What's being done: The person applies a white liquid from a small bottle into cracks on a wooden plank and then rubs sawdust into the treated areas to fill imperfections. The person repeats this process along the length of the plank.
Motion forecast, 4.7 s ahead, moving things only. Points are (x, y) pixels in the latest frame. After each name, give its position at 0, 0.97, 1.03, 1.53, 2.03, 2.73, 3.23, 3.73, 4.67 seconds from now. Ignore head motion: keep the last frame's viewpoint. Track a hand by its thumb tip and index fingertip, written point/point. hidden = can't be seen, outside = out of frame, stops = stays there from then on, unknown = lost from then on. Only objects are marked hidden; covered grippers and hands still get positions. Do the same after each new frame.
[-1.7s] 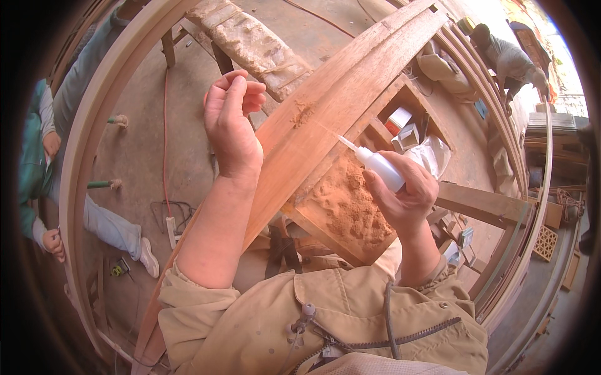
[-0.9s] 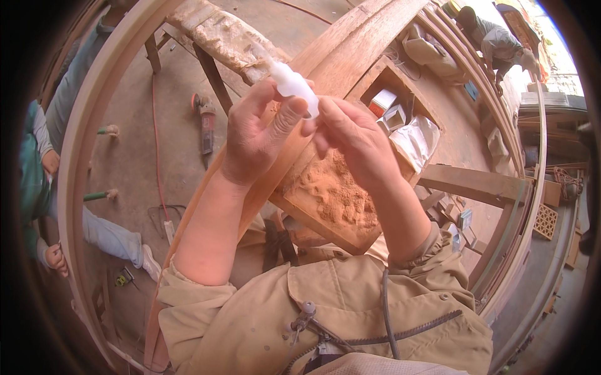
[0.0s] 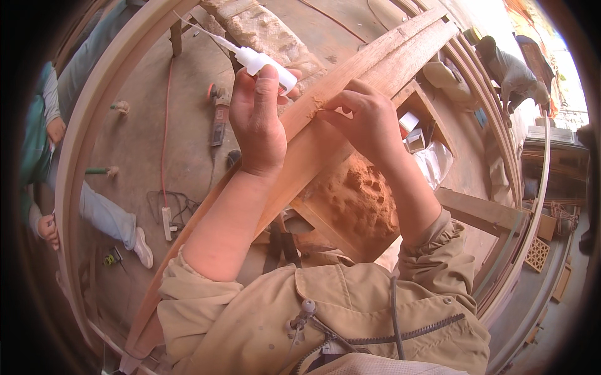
small white glue bottle with long nozzle: (264, 67) (294, 40) (296, 35) (290, 36) (292, 61) (273, 56) stops
left hand: (263, 70)/(278, 63) (305, 49)/(300, 58) (307, 46)/(302, 57) (305, 45)/(301, 58) (279, 52)/(285, 49) (272, 54)/(287, 54) stops
right hand: (324, 113)/(331, 109) (339, 85)/(348, 89) (340, 83)/(349, 87) (340, 79)/(345, 83) (368, 134)/(365, 128) (324, 110)/(331, 105) (321, 103)/(322, 95) (329, 115)/(318, 103) (325, 106)/(318, 94)

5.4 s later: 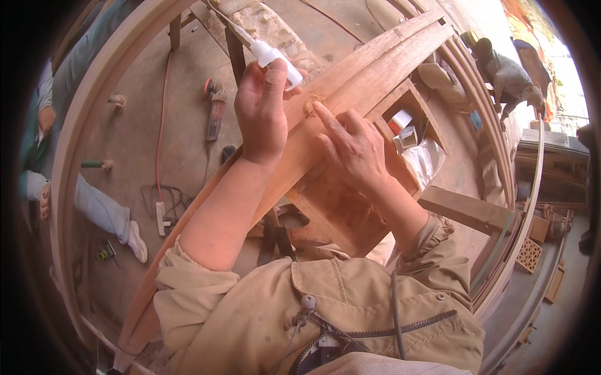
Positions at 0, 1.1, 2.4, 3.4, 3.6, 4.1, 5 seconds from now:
right hand: (318, 138)/(314, 107) (318, 114)/(325, 110) (320, 112)/(324, 98) (322, 108)/(326, 95) (320, 108)/(324, 95) (325, 104)/(326, 93) (315, 101)/(323, 88)

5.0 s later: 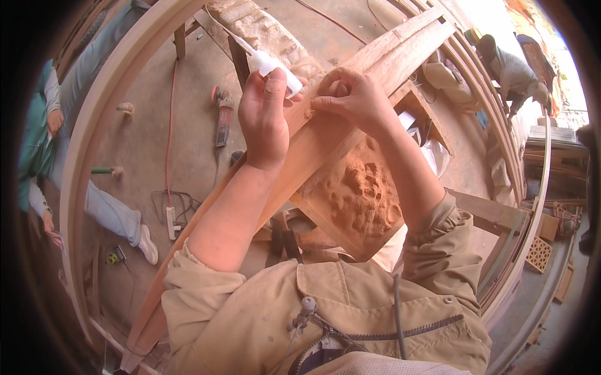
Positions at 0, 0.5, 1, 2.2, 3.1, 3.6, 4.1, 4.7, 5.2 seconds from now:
right hand: (316, 106)/(324, 92) (308, 112)/(322, 93) (304, 115)/(321, 90) (340, 89)/(333, 94) (317, 118)/(325, 103) (315, 118)/(329, 106) (326, 115)/(342, 111) (320, 115)/(338, 110) (321, 110)/(340, 107)

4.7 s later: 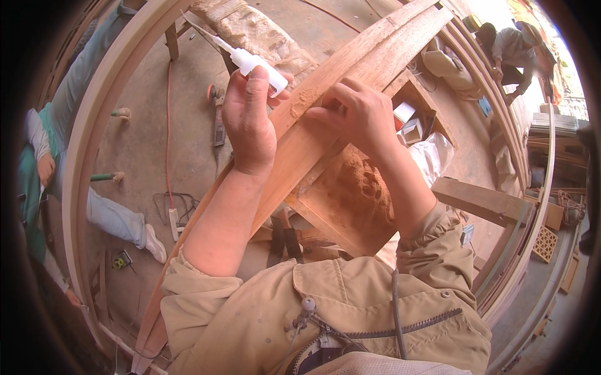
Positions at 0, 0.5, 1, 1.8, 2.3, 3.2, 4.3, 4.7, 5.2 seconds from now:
small white glue bottle with long nozzle: (258, 70) (257, 71) (261, 70) (258, 70) (258, 70) (323, 95) (393, 143) (391, 144) (395, 140)
left hand: (257, 69)/(273, 66) (255, 70)/(271, 66) (258, 69)/(273, 65) (257, 69)/(272, 65) (256, 69)/(271, 65) (330, 111)/(337, 91) (258, 78)/(259, 65) unknown
right hand: (314, 112)/(333, 105) (315, 106)/(335, 101) (313, 103)/(336, 97) (303, 105)/(334, 104) (306, 99)/(335, 101) (361, 89)/(323, 98) (386, 144)/(400, 130) (384, 147)/(399, 130) (389, 142)/(404, 126)

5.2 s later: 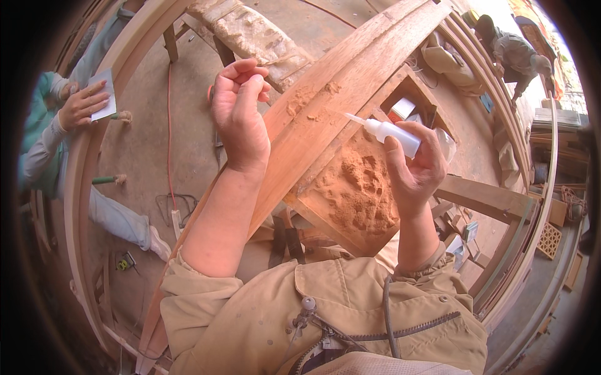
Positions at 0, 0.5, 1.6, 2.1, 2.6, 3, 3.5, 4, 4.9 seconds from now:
small white glue bottle with long nozzle: (393, 136) (396, 136) (391, 142) (393, 135) (396, 139) (391, 145) (382, 109) (288, 72) (248, 72)
right hand: (388, 138)/(402, 122) (388, 139)/(403, 123) (383, 145)/(398, 130) (387, 138)/(402, 121) (388, 142)/(402, 125) (382, 147)/(396, 132) (405, 112)/(380, 103) (342, 132)/(339, 120) (313, 119)/(308, 109)

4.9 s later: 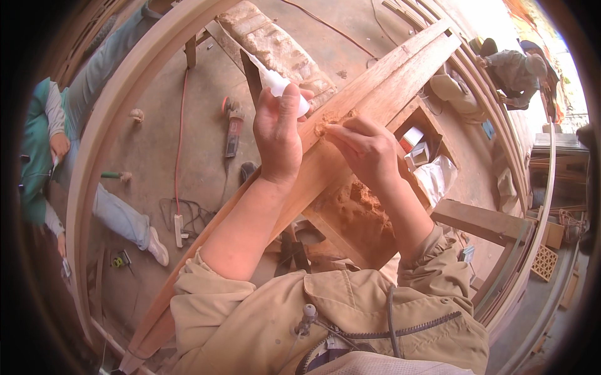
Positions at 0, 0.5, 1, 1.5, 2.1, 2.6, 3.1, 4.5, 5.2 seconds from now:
right hand: (333, 141)/(330, 131) (342, 138)/(334, 127) (325, 141)/(342, 146) (326, 138)/(339, 142) (328, 145)/(352, 141) (382, 171)/(383, 163) (381, 181)/(383, 180) (332, 136)/(343, 128) (323, 144)/(329, 144)

